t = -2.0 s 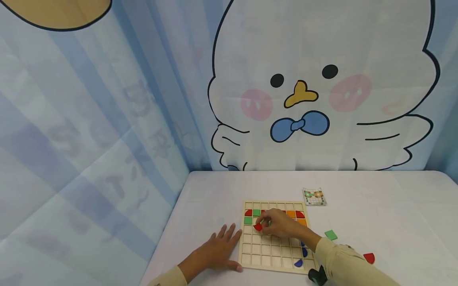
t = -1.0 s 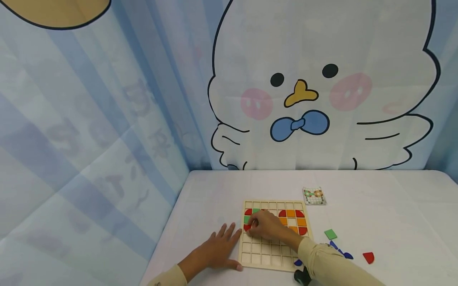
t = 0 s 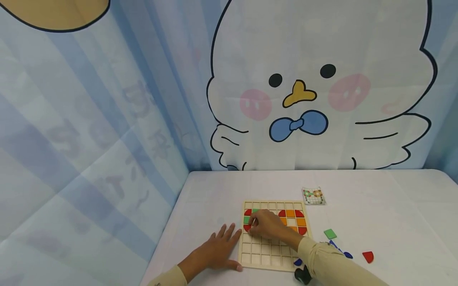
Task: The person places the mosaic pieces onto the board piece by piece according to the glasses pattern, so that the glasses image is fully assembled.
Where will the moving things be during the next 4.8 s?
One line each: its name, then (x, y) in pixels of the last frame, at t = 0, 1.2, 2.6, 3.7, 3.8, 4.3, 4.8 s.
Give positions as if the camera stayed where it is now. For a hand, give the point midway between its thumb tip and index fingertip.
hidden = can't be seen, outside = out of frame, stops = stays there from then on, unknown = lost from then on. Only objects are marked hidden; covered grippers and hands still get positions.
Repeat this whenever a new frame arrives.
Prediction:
green square tile: (330, 234) (330, 234) (332, 234) (310, 226) (308, 226) (301, 225) (291, 224)
right hand: (250, 229) (320, 228) (329, 233) (309, 225) (308, 225) (300, 224) (291, 223)

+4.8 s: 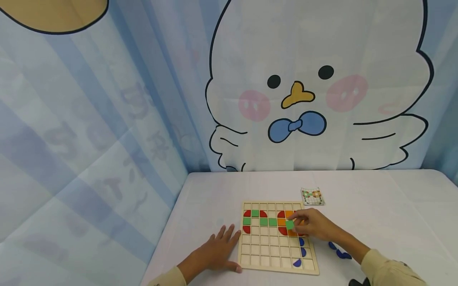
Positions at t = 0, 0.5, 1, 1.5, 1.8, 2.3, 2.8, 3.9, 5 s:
green square tile: (290, 225) (277, 226) (264, 225) (255, 229) stops
right hand: (290, 223) (278, 224) (264, 225) (257, 229) (256, 229) (256, 229) (263, 230) (356, 251) (356, 254)

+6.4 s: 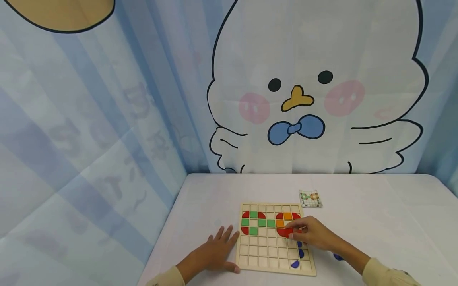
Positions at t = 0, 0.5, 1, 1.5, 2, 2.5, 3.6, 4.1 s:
red quarter-circle tile: (288, 231) (273, 229) (264, 229) stops
right hand: (287, 231) (272, 229) (263, 228) (262, 230) (261, 230) (262, 230) (289, 227) (323, 242)

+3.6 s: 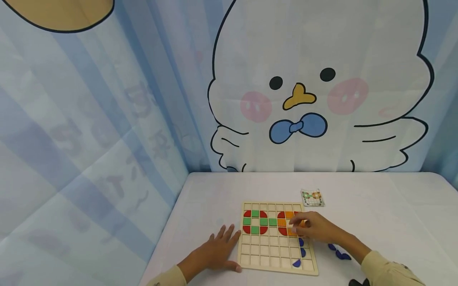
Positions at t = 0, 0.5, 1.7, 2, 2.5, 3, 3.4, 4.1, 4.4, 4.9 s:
blue semicircle tile: (331, 247) (331, 245) (314, 234) (299, 233) (275, 232) (256, 236) (248, 238) stops
right hand: (291, 226) (325, 241) (311, 236) (296, 234) (274, 232) (256, 237) (247, 239) stops

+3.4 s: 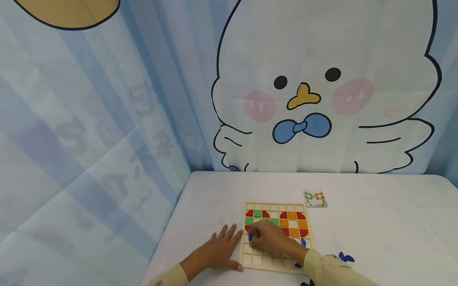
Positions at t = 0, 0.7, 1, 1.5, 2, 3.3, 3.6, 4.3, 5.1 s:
blue semicircle tile: (342, 256) (342, 256) (342, 256) (342, 256) hidden (345, 255) (345, 254) (346, 254) (330, 244)
right hand: (250, 239) (249, 238) (250, 237) (250, 238) (274, 233) (341, 254) (342, 255) (343, 254) (326, 246)

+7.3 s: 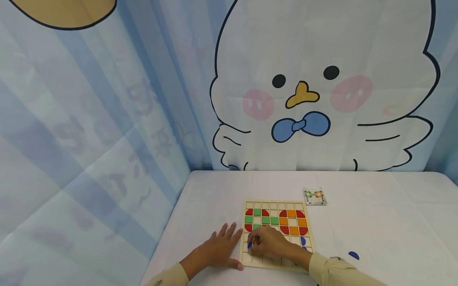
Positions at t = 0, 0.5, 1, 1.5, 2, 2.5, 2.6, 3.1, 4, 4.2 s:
blue semicircle tile: (354, 255) (354, 255) (354, 255) (354, 255) (354, 255) (353, 254) (353, 254) (347, 247) (343, 249) (331, 246)
right hand: (248, 246) (248, 246) (250, 245) (288, 238) (340, 241) (349, 252) (348, 252) (342, 249) (338, 251) (325, 249)

